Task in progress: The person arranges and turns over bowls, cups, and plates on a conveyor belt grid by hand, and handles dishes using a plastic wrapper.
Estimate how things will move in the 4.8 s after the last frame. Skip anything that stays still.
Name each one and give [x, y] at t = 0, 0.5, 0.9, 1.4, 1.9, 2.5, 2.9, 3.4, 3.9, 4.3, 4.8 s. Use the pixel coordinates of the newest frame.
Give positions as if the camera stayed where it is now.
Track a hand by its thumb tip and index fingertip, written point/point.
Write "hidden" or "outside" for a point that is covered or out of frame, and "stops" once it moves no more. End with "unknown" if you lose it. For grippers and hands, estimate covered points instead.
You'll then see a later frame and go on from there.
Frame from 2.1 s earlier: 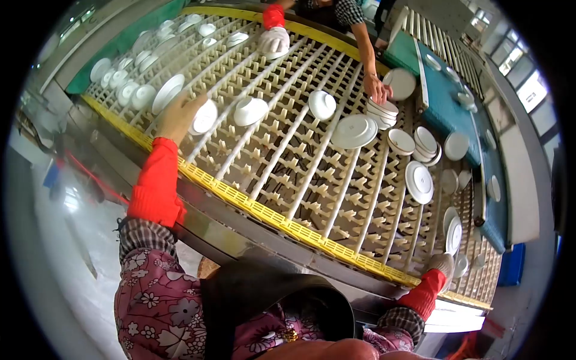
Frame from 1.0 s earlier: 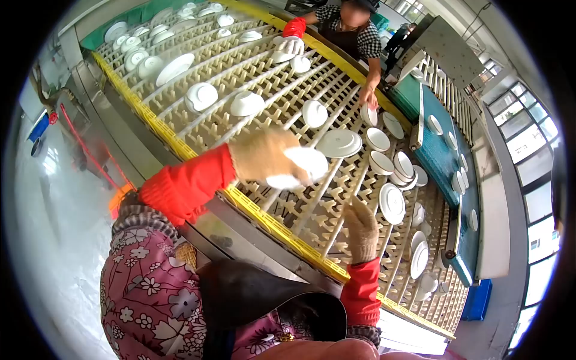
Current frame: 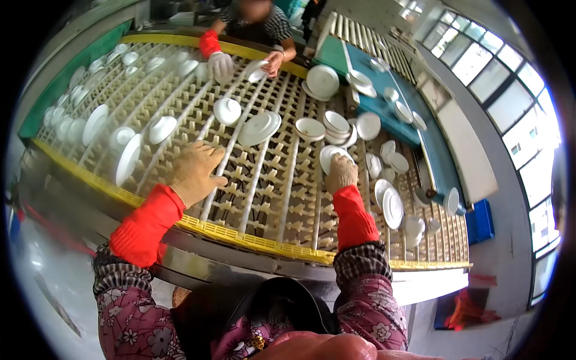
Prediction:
white plate: [335, 159] [271, 175] [243, 165] [161, 136] [186, 132] stops
white plate: [392, 208] [392, 208] [392, 208] [383, 193] [373, 195] [248, 157] [216, 133] stops
white plate: [383, 193] [383, 193] [383, 193] [383, 193] [383, 193] [383, 193] [382, 186] [379, 182] [325, 213] [220, 114] [201, 145]
left hand: [222, 181]/[223, 150] [254, 200]/[246, 152] [236, 166]/[229, 167] [188, 142]/[167, 125] [275, 195]/[276, 153] [245, 146]/[232, 142] [212, 148]/[194, 144] [290, 184]/[284, 141] [305, 224]/[299, 212] [217, 134]/[212, 127] [217, 150]/[191, 123]
right hand: [333, 173]/[339, 157] [288, 174]/[277, 164] [282, 184]/[281, 156] [375, 202]/[391, 188] [380, 195]/[383, 179] [354, 189]/[362, 175] [375, 203]/[384, 193] [374, 193]/[376, 193] [334, 221]/[330, 203] [352, 213]/[350, 200] [351, 217]/[350, 201]

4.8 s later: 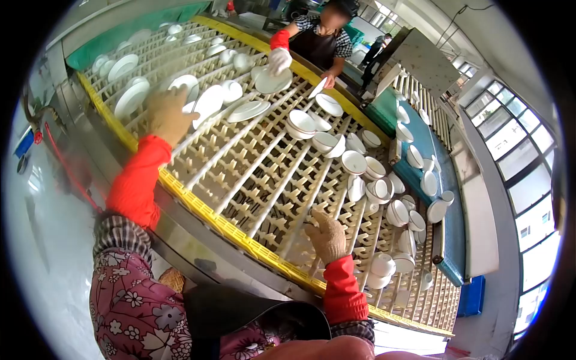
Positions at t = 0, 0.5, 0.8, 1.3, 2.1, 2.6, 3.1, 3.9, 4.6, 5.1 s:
white plate: [181, 104] [174, 124] stops
white bowl: [301, 121] [301, 121] [300, 130] [283, 165] [276, 164] [237, 158] stops
white bowl: [298, 130] [298, 130] [298, 130] [298, 130] [298, 130] [298, 130] [289, 155] [275, 161] stops
white bowl: [324, 141] [324, 141] [324, 141] [324, 141] [324, 141] [324, 141] [324, 141] [324, 141] [340, 177] [321, 134]
left hand: [197, 116]/[184, 87] [311, 145]/[307, 116] [305, 152]/[288, 146] [269, 210]/[253, 192] [282, 150]/[277, 150] [246, 137]/[235, 132] [301, 143]/[285, 140] [340, 196]/[345, 171] [339, 180]/[337, 167] [269, 141]/[266, 126]
right hand: [306, 227]/[313, 211] [313, 229]/[315, 217] [312, 231]/[315, 215] [316, 224]/[317, 214] [317, 230]/[317, 218] [317, 236]/[320, 226] [319, 237]/[318, 225] [398, 254]/[411, 250] [402, 262]/[403, 260] [402, 260]/[401, 258]

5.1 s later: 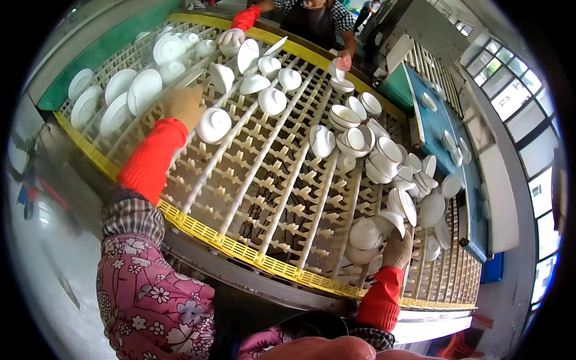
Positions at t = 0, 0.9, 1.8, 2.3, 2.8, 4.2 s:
shallow white dish: [391, 223] [321, 253] [177, 168] [183, 169] [183, 169] hidden
left hand: [203, 106]/[197, 91] [320, 246]/[321, 231] [241, 181]/[227, 167] [260, 85]/[248, 77] [193, 82]/[191, 83] [375, 239]/[390, 213]
right hand: [395, 227]/[394, 225] [331, 252]/[333, 228] [352, 244]/[371, 218] [347, 248]/[371, 215] [353, 250]/[378, 218] [388, 250]/[393, 241]

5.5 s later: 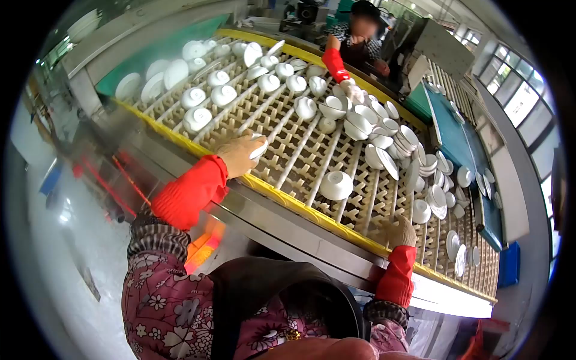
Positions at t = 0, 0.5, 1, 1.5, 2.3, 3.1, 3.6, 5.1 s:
white plate: [387, 163] [387, 163] [388, 160] [396, 154] [389, 153] [388, 152] [390, 162] [307, 140]
white bowl: [305, 108] [305, 108] [324, 118] [282, 175] [298, 180] [308, 176] stops
small white bowl: [256, 147] [249, 146] [241, 145] [241, 145] [241, 145] [241, 145] hidden hidden
left hand: [255, 165]/[263, 141] [331, 121]/[331, 99] [333, 127]/[331, 114] [302, 159]/[304, 158] [321, 161]/[308, 167] [317, 147]/[309, 152] [217, 117]/[202, 112] [288, 137]/[281, 138]
right hand: [381, 223]/[394, 216] [392, 180]/[405, 165] [387, 169]/[393, 161] [398, 157]/[396, 160] [389, 160]/[388, 164] [387, 161]/[389, 164] [389, 167]/[387, 169] [417, 208]/[427, 197]

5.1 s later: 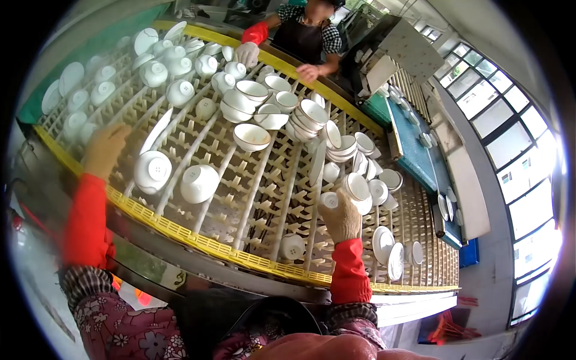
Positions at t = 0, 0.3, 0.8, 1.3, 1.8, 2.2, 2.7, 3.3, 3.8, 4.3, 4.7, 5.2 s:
white bowl with brown rim: [252, 91] [252, 91] [252, 91] [252, 91] [242, 106] [225, 136] [219, 114] [219, 114] [219, 114] [219, 114] [207, 118] [190, 124]
left hand: [125, 131]/[124, 132] [100, 124]/[94, 117] [139, 125]/[131, 112] [216, 167]/[222, 124] [248, 124]/[243, 114] [224, 116]/[237, 113] [119, 74]/[125, 67] [170, 54]/[151, 58] [174, 60]/[165, 57] [154, 75]/[148, 64] [218, 142]/[216, 122] [203, 107]/[205, 99]
right hand: [322, 206]/[338, 191] [321, 208]/[337, 193] [324, 207]/[337, 190] [270, 223]/[282, 207] [273, 227]/[279, 205] [273, 229]/[278, 207] [277, 231]/[281, 207] [289, 221]/[290, 204] [288, 218]/[292, 204] [289, 221]/[292, 207] [286, 226]/[290, 207] [334, 198]/[351, 179]

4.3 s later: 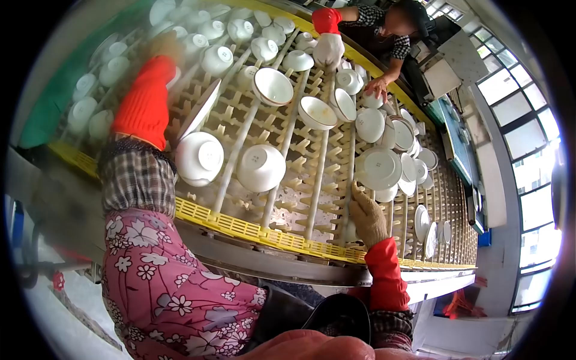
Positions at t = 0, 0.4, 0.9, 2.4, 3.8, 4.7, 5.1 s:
white bowl with brown rim: [273, 86] [258, 91] [238, 97] [252, 112] stops
white bowl with brown rim: hidden hidden hidden hidden [402, 161] [387, 151] [338, 202]
white bowl: hidden hidden hidden hidden [415, 175] [416, 218] [417, 228]
left hand: [182, 43]/[173, 32] [280, 120]/[274, 96] [257, 79]/[256, 70] [377, 181]/[395, 148] [346, 195]/[347, 173] [377, 164]/[371, 159] [344, 166]/[335, 162]
right hand: [353, 204]/[352, 188] [350, 210]/[352, 189] [397, 183]/[413, 166] [409, 201]/[420, 187] [408, 194]/[419, 176] [416, 224]/[412, 229] [413, 235]/[421, 220]

